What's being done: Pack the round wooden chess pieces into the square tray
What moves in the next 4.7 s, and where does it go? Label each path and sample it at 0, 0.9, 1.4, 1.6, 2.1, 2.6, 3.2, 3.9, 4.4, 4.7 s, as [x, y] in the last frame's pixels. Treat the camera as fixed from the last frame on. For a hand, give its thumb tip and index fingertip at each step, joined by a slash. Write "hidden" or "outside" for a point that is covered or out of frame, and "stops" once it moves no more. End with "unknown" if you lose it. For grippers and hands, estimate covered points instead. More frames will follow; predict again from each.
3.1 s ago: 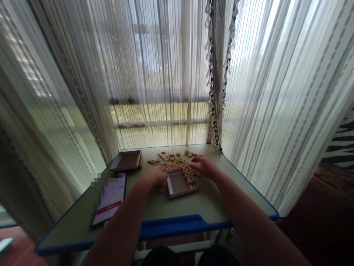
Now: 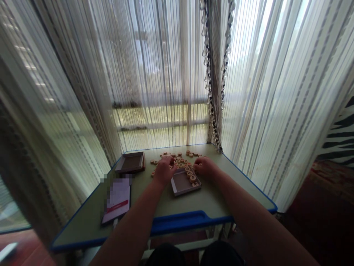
left hand: [174, 165]/[175, 161] [179, 168]/[184, 164] [185, 168]/[186, 164] [185, 168]/[186, 165] [186, 171]/[186, 165] [187, 171]/[186, 169] [187, 170]/[186, 169] [187, 171]/[187, 165] [183, 169]/[185, 167] [183, 173]/[187, 170]
right hand: [194, 165]/[195, 166] [192, 165]/[193, 165] [189, 168]/[188, 167] [188, 167]/[188, 166] [188, 167]/[188, 167] [188, 169]/[186, 165] [188, 169]/[187, 167] [188, 167]/[187, 166] [190, 165]/[188, 164] [194, 161]/[192, 161]

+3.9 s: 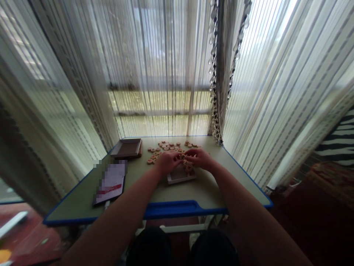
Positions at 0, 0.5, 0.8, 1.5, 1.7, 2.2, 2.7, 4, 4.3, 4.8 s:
left hand: [183, 161]/[184, 155] [180, 159]/[182, 157] [180, 162]/[184, 160] [178, 169]/[177, 170] [180, 165]/[181, 163] [177, 169]/[181, 164] [176, 165]/[176, 161] [178, 162]/[174, 162] [177, 160]/[173, 160] [183, 169]/[180, 166]
right hand: [185, 157]/[184, 156] [187, 155]/[186, 155] [192, 151]/[191, 151] [192, 154]/[192, 155] [193, 153]/[192, 154] [193, 154]/[194, 156] [193, 154]/[194, 157] [190, 159]/[197, 168] [188, 161]/[194, 168] [191, 154]/[196, 162]

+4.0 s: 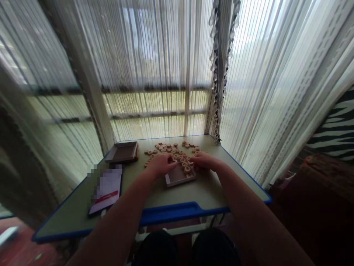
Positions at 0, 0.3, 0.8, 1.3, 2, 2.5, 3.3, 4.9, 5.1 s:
left hand: [175, 164]/[171, 164] [175, 162]/[171, 162] [180, 170]/[178, 167] [185, 177]/[184, 173] [180, 173]/[182, 174] [177, 173]/[182, 177] [170, 162]/[172, 164] stops

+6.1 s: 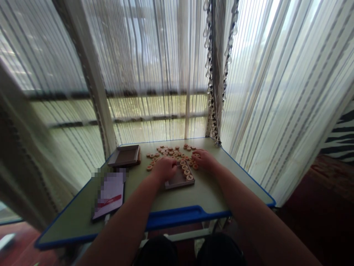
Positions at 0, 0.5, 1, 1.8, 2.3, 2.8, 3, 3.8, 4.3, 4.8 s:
left hand: [175, 166]/[175, 168] [176, 168]/[176, 170] [174, 166]/[175, 169] [174, 158]/[174, 152] [171, 154]/[170, 146] [130, 139]/[139, 136] [97, 143]/[110, 140] [103, 162]/[110, 159] [104, 166]/[103, 164] [103, 167]/[97, 160]
right hand: [192, 156]/[192, 154] [193, 155]/[192, 156] [193, 154]/[193, 156] [193, 154]/[193, 156] [193, 152]/[194, 158] [162, 144]/[158, 144] [141, 144]/[140, 141] [128, 165]/[133, 158] [136, 161]/[138, 161] [134, 166]/[135, 161]

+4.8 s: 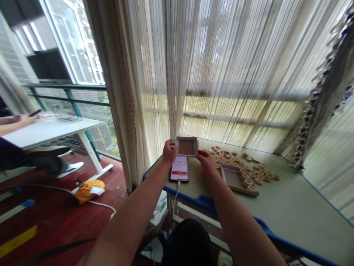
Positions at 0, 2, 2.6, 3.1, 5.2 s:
empty square cardboard tray: [187, 146] [193, 135] [191, 136] [194, 134] [190, 143]
printed brown chess box lid: [188, 150] [188, 150] [188, 150] [188, 150] [182, 134]
left hand: [176, 147]/[173, 140] [185, 134]/[185, 134] [184, 132]/[188, 134] [187, 139]/[186, 134] [174, 135]/[171, 131]
right hand: [197, 154]/[197, 151] [214, 153]/[212, 148] [200, 145]/[198, 146] [203, 144]/[202, 144] [195, 147]/[196, 146]

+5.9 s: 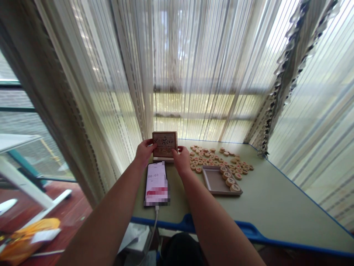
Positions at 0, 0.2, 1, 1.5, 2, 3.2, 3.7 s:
printed brown chess box lid: [165, 144] [165, 145] [162, 147] [166, 143] [172, 142] [176, 144] [176, 146]
left hand: [158, 144]/[155, 139] [159, 143]/[156, 140] [154, 142]/[154, 143] [153, 139]/[158, 136] [160, 142]/[160, 133] [160, 144]/[158, 144] [165, 143]/[162, 140]
right hand: [174, 149]/[177, 147] [174, 148]/[176, 148] [170, 152]/[170, 150] [172, 147]/[170, 148] [162, 149]/[183, 136] [165, 150]/[188, 138] [162, 155]/[187, 137]

